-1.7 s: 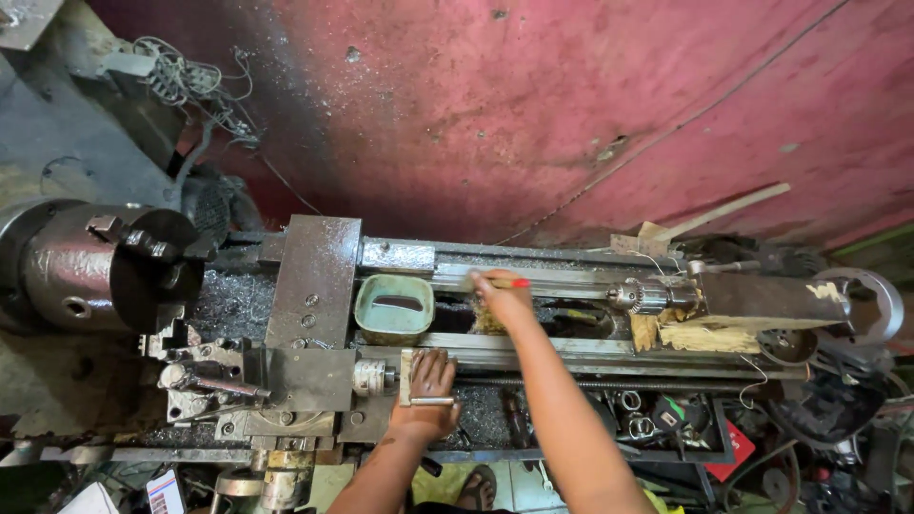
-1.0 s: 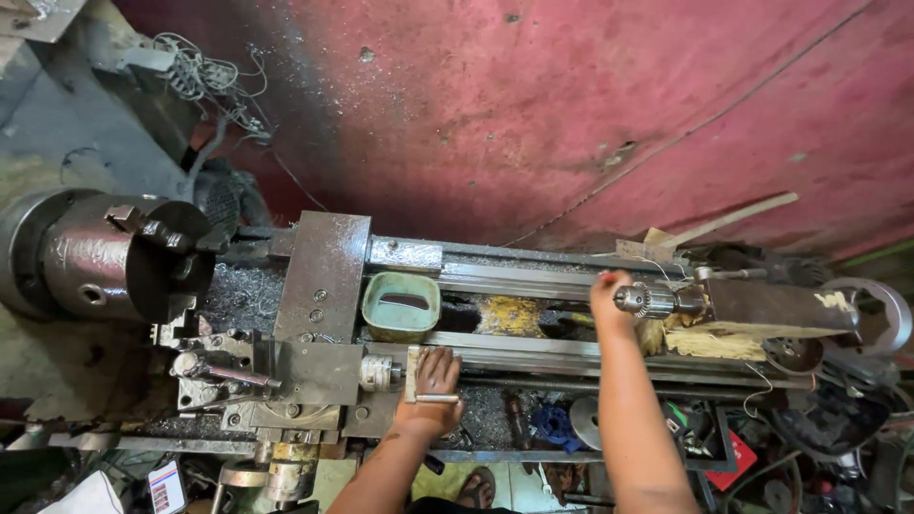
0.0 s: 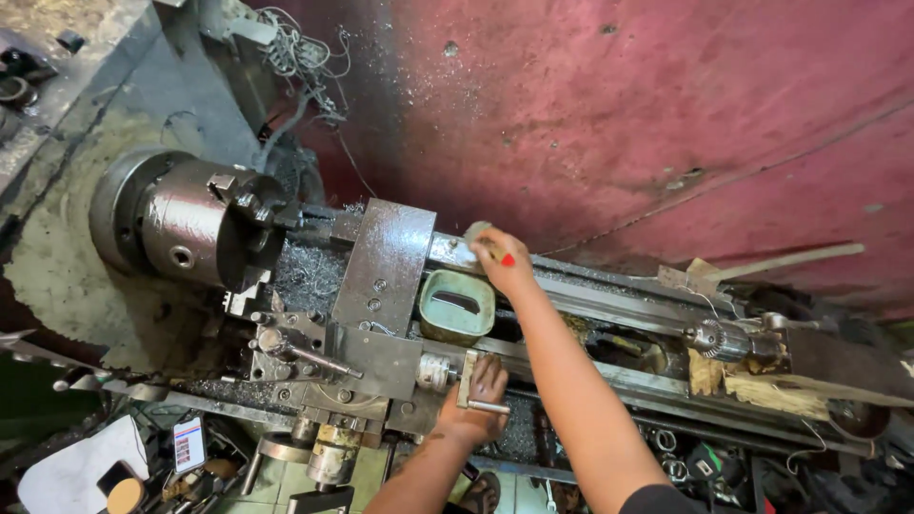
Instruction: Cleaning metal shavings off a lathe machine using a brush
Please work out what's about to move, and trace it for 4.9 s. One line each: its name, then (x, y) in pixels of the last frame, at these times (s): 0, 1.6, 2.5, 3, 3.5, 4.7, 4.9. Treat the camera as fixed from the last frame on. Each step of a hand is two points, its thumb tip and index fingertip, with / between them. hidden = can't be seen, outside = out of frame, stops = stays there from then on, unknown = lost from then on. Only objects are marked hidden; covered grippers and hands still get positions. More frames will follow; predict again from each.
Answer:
wooden paintbrush with red tip: (488, 244) (463, 243) (467, 288) (471, 294) (481, 285) (452, 247) (459, 250)
left hand: (503, 412)/(503, 370) (506, 413)/(505, 369) (506, 408)/(501, 368) (510, 409)/(504, 368) (510, 411)/(506, 369) (508, 424)/(513, 383) (486, 466)/(494, 460)
right hand: (473, 247)/(476, 242) (443, 247)/(441, 230) (461, 293)/(462, 286) (465, 299)/(468, 291) (466, 288)/(470, 279) (440, 246)/(439, 239) (444, 251)/(440, 247)

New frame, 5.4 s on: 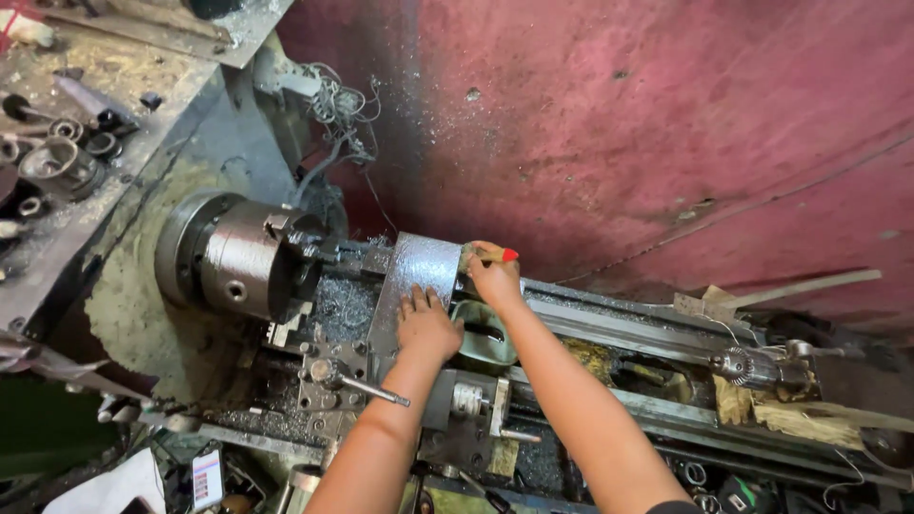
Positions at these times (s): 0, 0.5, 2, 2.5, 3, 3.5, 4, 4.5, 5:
wooden paintbrush with red tip: (486, 256) (465, 259) (447, 261) (460, 286) (488, 284) (490, 287) (475, 274) (484, 270) (501, 273)
left hand: (462, 324)/(429, 290) (457, 299)/(423, 262) (460, 305)/(414, 253) (461, 310)/(415, 255) (473, 312)/(446, 267) (468, 353)/(453, 339) (473, 376)/(459, 360) (486, 411)/(474, 358) (480, 428)/(478, 369)
right hand: (467, 258)/(469, 245) (455, 260)/(451, 248) (441, 263)/(438, 254) (451, 277)/(451, 272) (485, 289)/(478, 279) (494, 287)/(481, 278) (472, 278)/(467, 267) (476, 273)/(474, 263) (494, 272)/(491, 263)

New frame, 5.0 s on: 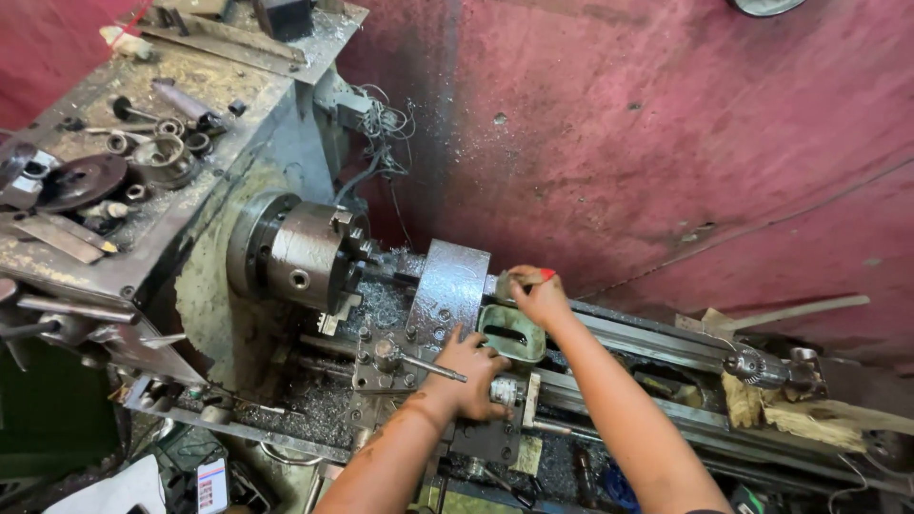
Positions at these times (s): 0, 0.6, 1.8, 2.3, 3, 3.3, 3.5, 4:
wooden paintbrush with red tip: (523, 281) (535, 297) (441, 261) (444, 281) (506, 261) (511, 279) (521, 292) (569, 305)
left hand: (515, 416)/(509, 364) (501, 365)/(490, 357) (485, 328)/(439, 302) (479, 328)/(437, 295) (478, 327)/(438, 293) (477, 327)/(440, 293) (477, 328)/(439, 294) (490, 325)/(463, 305)
right hand: (517, 279)/(513, 271) (528, 297)/(523, 285) (433, 268)/(429, 261) (441, 283)/(443, 277) (490, 262)/(499, 258) (499, 284)/(494, 271) (518, 297)/(511, 287) (557, 308)/(553, 295)

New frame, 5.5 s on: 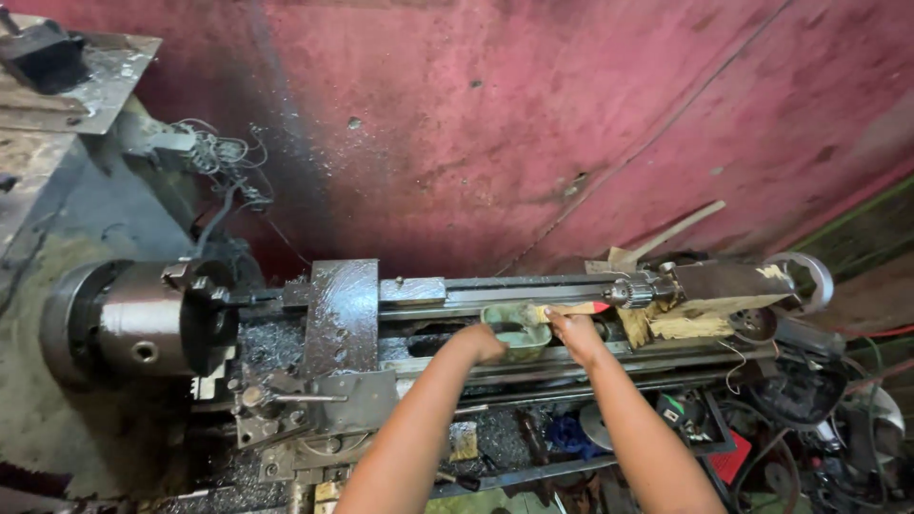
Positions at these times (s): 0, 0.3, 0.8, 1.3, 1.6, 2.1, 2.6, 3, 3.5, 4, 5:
wooden paintbrush with red tip: (563, 310) (564, 313) (460, 318) (402, 320) (405, 313) (405, 333) (419, 326) (429, 339) (463, 331) (418, 330) (414, 349)
left hand: (503, 344)/(490, 344) (515, 349)/(501, 349) (377, 336)/(368, 322) (364, 347)/(352, 344) (361, 344)/(349, 341) (357, 338)/(350, 342) (365, 337)/(357, 343) (364, 339)/(347, 334) (364, 338)/(342, 333) (356, 337)/(340, 331) (363, 338)/(357, 333)
right hand: (542, 308)/(544, 314) (542, 311)/(546, 309) (456, 326)/(450, 314) (402, 321)/(392, 308) (404, 317)/(394, 304) (395, 350)/(387, 346) (414, 339)/(405, 337) (421, 352)/(410, 348) (464, 353)/(468, 349) (417, 341)/(400, 335) (402, 359)/(391, 353)

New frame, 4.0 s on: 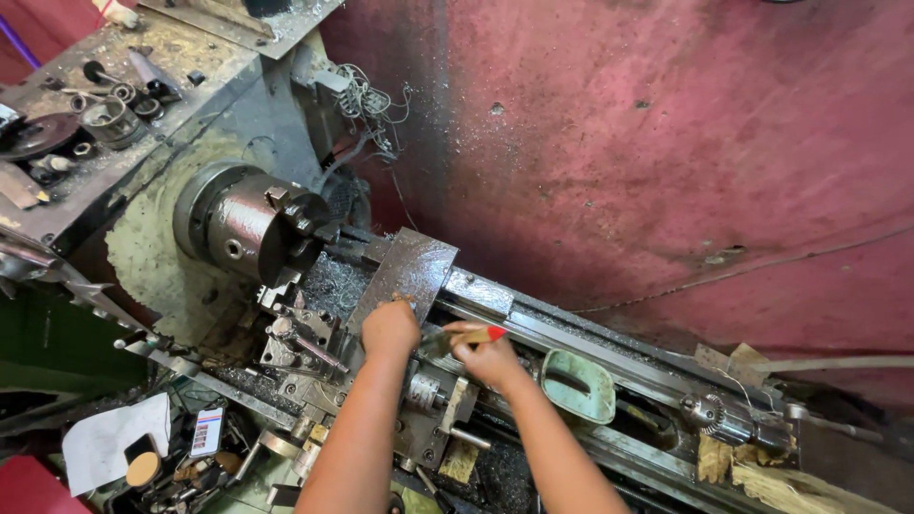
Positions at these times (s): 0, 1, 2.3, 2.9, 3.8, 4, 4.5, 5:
wooden paintbrush with red tip: (461, 338) (453, 353) (468, 311) (462, 316) (483, 332) (481, 337) (498, 299) (511, 295)
left hand: (403, 317)/(396, 304) (411, 320)/(410, 312) (419, 324)/(422, 298) (439, 328)/(439, 327) (468, 272)/(469, 278) (468, 272)/(469, 279) (467, 320)/(456, 326) (451, 442)/(481, 394)
right hand: (455, 349)/(443, 335) (438, 357)/(431, 346) (455, 308)/(449, 300) (456, 317)/(449, 309) (480, 335)/(474, 324) (476, 338)/(471, 327) (493, 296)/(490, 290) (511, 295)/(509, 288)

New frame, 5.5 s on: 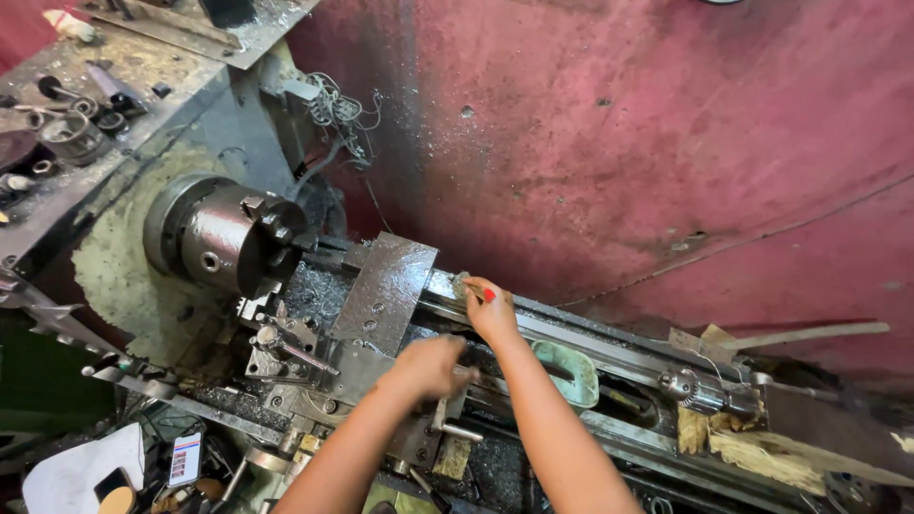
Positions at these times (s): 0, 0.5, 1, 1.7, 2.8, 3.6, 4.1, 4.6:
wooden paintbrush with red tip: (474, 288) (457, 307) (448, 298) (448, 263) (448, 271) (496, 292) (467, 308) (439, 309)
left hand: (477, 378)/(464, 354) (422, 319)/(413, 267) (430, 276)/(415, 265) (427, 316)/(416, 261) (430, 272)/(426, 246) (435, 280)/(429, 243) (418, 313)/(423, 267) (427, 310)/(409, 273)
right hand: (467, 291)/(462, 281) (454, 310)/(444, 302) (439, 305)/(433, 297) (442, 262)/(439, 254) (442, 274)/(434, 267) (491, 288)/(489, 281) (462, 311)/(454, 300) (438, 308)/(428, 300)

